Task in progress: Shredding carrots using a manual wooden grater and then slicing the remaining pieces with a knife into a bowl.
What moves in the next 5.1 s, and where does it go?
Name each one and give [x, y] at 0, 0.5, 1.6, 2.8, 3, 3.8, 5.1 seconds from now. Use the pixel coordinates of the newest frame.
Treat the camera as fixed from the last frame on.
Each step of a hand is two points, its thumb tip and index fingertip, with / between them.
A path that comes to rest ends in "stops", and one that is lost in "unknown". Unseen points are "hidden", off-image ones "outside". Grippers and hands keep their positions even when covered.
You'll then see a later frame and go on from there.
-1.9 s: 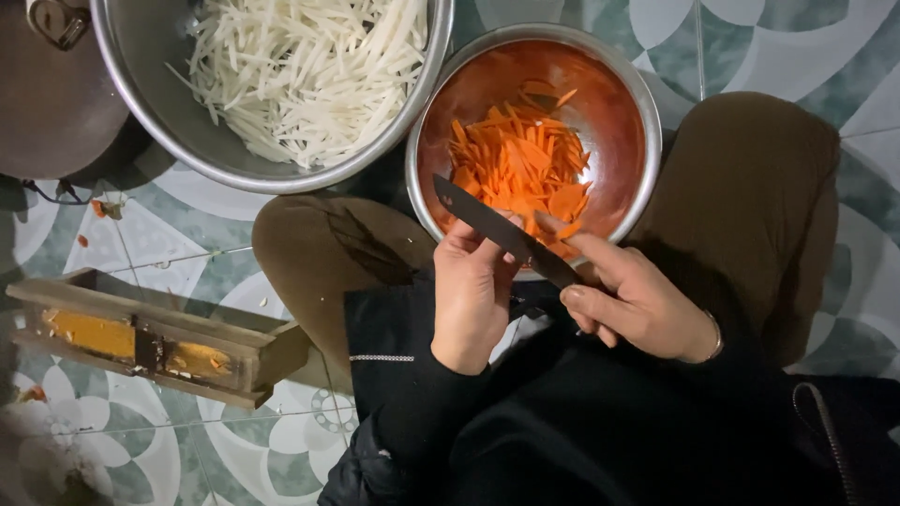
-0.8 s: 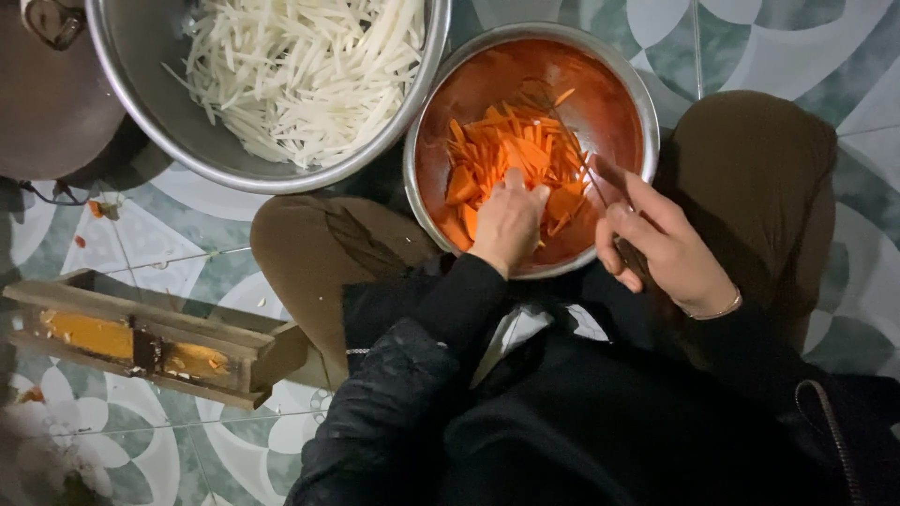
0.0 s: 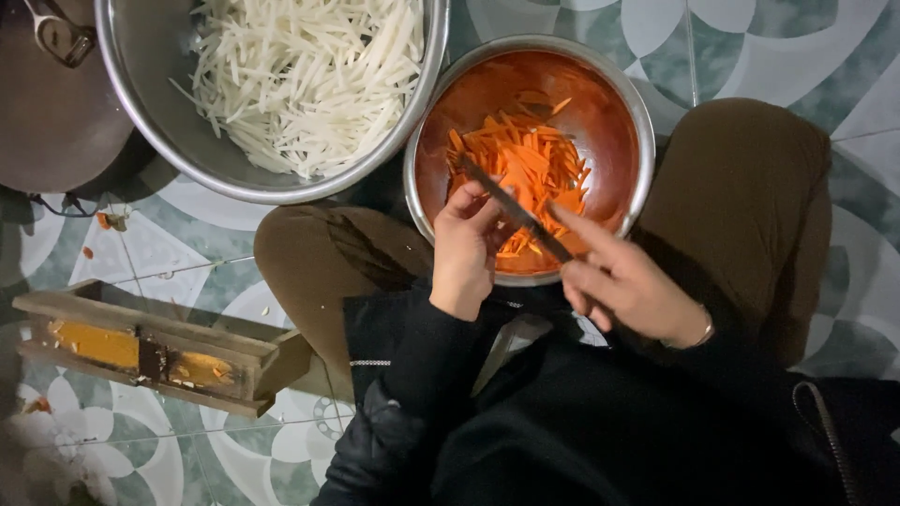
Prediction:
dark-bladed kitchen knife: [532, 225] [533, 223] [516, 239] [531, 219] [517, 226] [519, 230] [557, 210]
thin carrot slice: [509, 201] [520, 214] [515, 216] [528, 230] [519, 225] [524, 233] [544, 237]
left hand: [505, 192]/[498, 181] [510, 220]/[506, 198] [504, 218]/[497, 204] [517, 218]/[511, 211] [515, 216]/[506, 213] [521, 224]/[514, 225] [542, 238]/[537, 227]
right hand: [573, 263]/[553, 203] [570, 266]/[549, 208] [569, 287]/[544, 225] [574, 263]/[548, 203] [571, 278]/[545, 220] [569, 274]/[546, 215] [580, 239]/[564, 191]

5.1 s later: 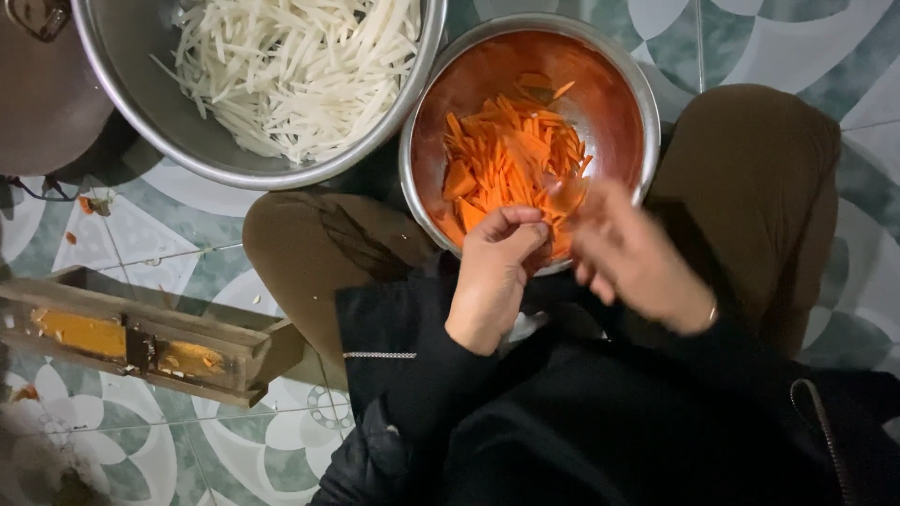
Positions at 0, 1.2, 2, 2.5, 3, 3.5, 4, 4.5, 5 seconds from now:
dark-bladed kitchen knife: [560, 200] [523, 223] [514, 237] [514, 229] [530, 198] [528, 194] [517, 222] [511, 232] [523, 204]
thin carrot slice: hidden [509, 188] [508, 201] [508, 200] [531, 219] [542, 234] [523, 219] [517, 224] [531, 226]
left hand: [543, 228]/[538, 217] [504, 207]/[499, 195] [505, 215]/[495, 200] [503, 210]/[494, 200] [521, 213]/[514, 207] [528, 228]/[521, 217] [514, 215]/[509, 214] [511, 209]/[505, 208] [522, 223]/[518, 215]
right hand: [583, 230]/[568, 180] [563, 274]/[542, 209] [561, 283]/[534, 220] [567, 280]/[537, 216] [572, 247]/[545, 188] [569, 245]/[546, 182] [565, 274]/[541, 215] [562, 283]/[532, 221] [566, 251]/[536, 191]

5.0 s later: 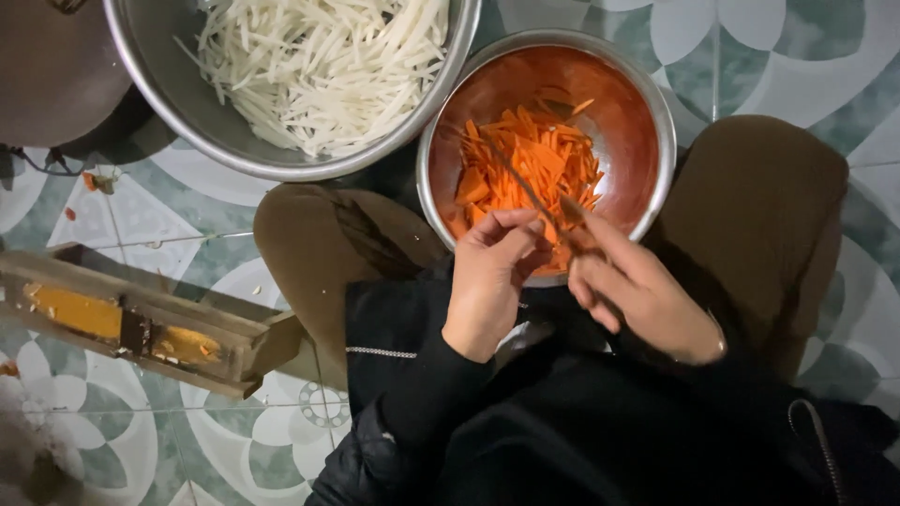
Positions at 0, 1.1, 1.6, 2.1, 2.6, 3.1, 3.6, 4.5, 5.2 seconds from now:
dark-bladed kitchen knife: [544, 211] [530, 232] [530, 234] [565, 193] [578, 193] [558, 195] [558, 197] [553, 202] [523, 234]
thick carrot chunk: [474, 188] [474, 188] [474, 188] [474, 188] [500, 182] [521, 206] [532, 198] [532, 206] [518, 200]
left hand: [540, 230]/[535, 222] [543, 224]/[537, 232] [548, 234]/[540, 238] [535, 232]/[538, 218] [503, 205]/[487, 166] [518, 218]/[499, 189] [518, 213]/[511, 175] [516, 219]/[513, 169] [514, 218]/[502, 178]
right hand: [584, 260]/[557, 199] [580, 283]/[556, 224] [576, 276]/[562, 235] [587, 228]/[582, 192] [600, 212]/[572, 224] [596, 227]/[565, 220] [591, 234]/[561, 184] [589, 251]/[556, 198] [572, 282]/[548, 217]

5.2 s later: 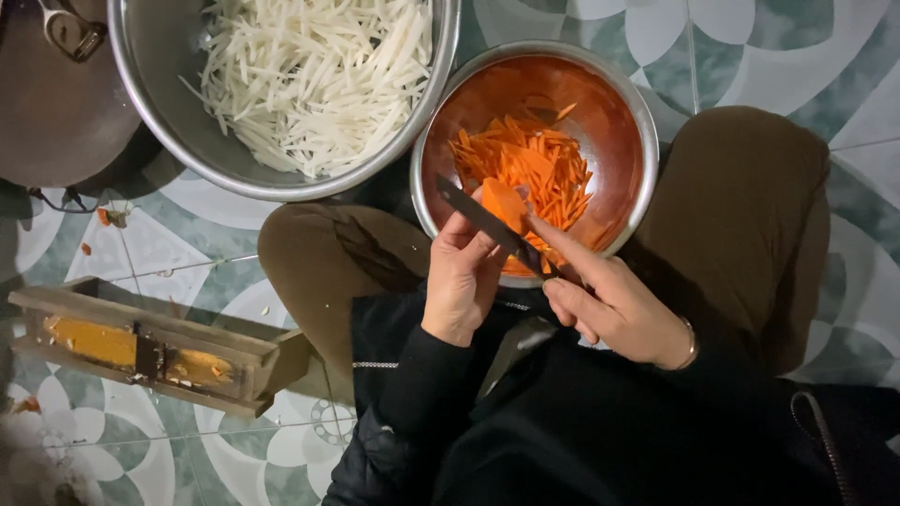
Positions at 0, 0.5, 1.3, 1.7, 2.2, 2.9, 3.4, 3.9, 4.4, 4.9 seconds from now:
dark-bladed kitchen knife: [509, 239] [510, 228] [489, 252] [496, 237] [549, 225] [507, 234] [507, 234] [509, 230] [484, 256] [489, 254]
thick carrot chunk: [502, 207] [508, 213] [489, 244] [484, 246] [487, 223] [493, 209] [492, 208] [493, 213] [476, 242] [470, 247]
left hand: [502, 225]/[489, 188] [513, 236]/[499, 206] [533, 254]/[513, 206] [519, 234]/[508, 206] [472, 213]/[482, 194] [489, 226]/[482, 191] [491, 227]/[481, 188] [493, 231]/[479, 193] [504, 235]/[500, 211] [494, 234]/[497, 209]
right hand: [558, 283]/[533, 222] [560, 272]/[534, 224] [542, 291]/[505, 249] [542, 279]/[511, 247] [568, 240]/[547, 195] [541, 266]/[518, 220] [541, 265]/[518, 223] [542, 262]/[518, 227] [525, 288]/[495, 249] [523, 282]/[495, 256]

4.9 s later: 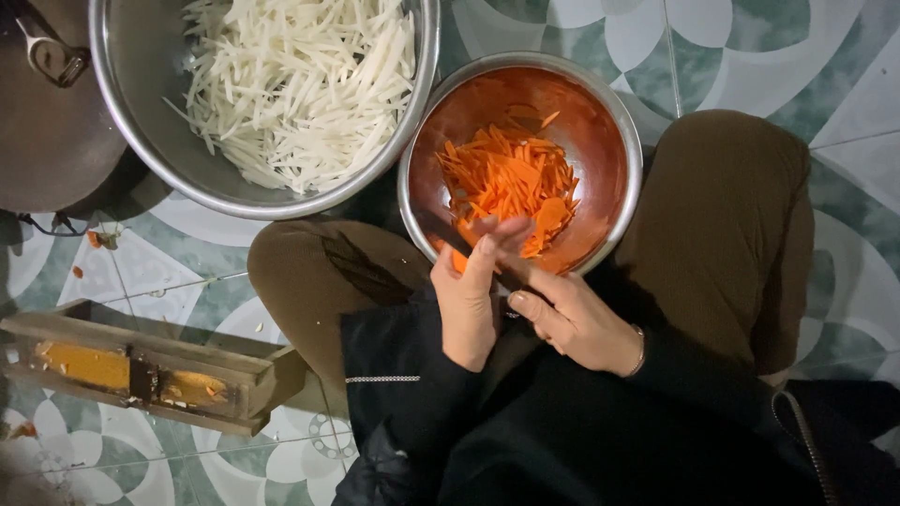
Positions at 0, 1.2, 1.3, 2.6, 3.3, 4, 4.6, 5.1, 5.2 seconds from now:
dark-bladed kitchen knife: [481, 259] [529, 211] [526, 214] [494, 237] [474, 260] [515, 225] [494, 249] stops
thick carrot chunk: [461, 253] [490, 239] [490, 236] [492, 240] [474, 259] [501, 242] [490, 240] stops
left hand: [485, 239]/[488, 214] [490, 252]/[479, 231] [482, 246]/[476, 227] [490, 246]/[480, 222] [503, 245]/[497, 228] [501, 254]/[492, 228] [495, 249]/[487, 223] stops
right hand: [515, 286]/[488, 261] [556, 240]/[536, 189] [552, 247]/[526, 202] [528, 272]/[509, 241] [515, 289]/[490, 258] [548, 240]/[519, 243] [534, 281]/[508, 234] [532, 274]/[507, 232] [533, 273]/[508, 233]

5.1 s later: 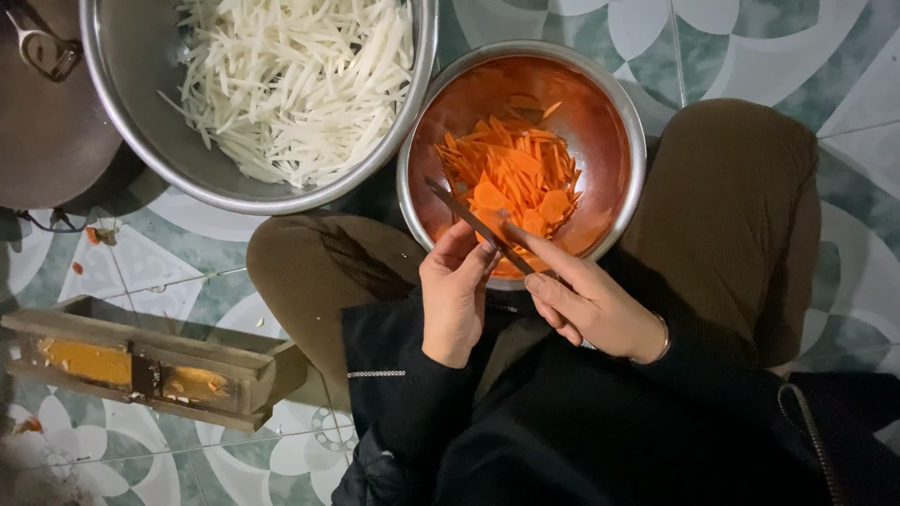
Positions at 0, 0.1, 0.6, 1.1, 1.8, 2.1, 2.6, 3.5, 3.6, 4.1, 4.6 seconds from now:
dark-bladed kitchen knife: [496, 242] [496, 240] [492, 238] [491, 251] [494, 259] [527, 245] [499, 251] [496, 247] [510, 250] [478, 255] [524, 235]
thick carrot chunk: [489, 233] [489, 232] [487, 237] [492, 258] [483, 264] [501, 246] [490, 239] [491, 246] [498, 250] [486, 271] [518, 239]
left hand: [497, 244]/[484, 216] [497, 243]/[482, 216] [499, 247]/[482, 223] [509, 262]/[490, 223] [511, 249]/[517, 230] [507, 258]/[498, 226] [497, 251]/[486, 224] [508, 254]/[487, 227] [512, 260]/[490, 232] [524, 258]/[527, 240] [518, 249]/[510, 225]
right hand: [532, 271]/[506, 228] [533, 270]/[507, 229] [531, 267]/[506, 233] [526, 274]/[503, 249] [518, 272]/[505, 279] [543, 250]/[522, 222] [537, 273]/[515, 222] [535, 272]/[509, 238] [536, 266]/[512, 240] [520, 279]/[503, 300] [540, 247]/[522, 223]

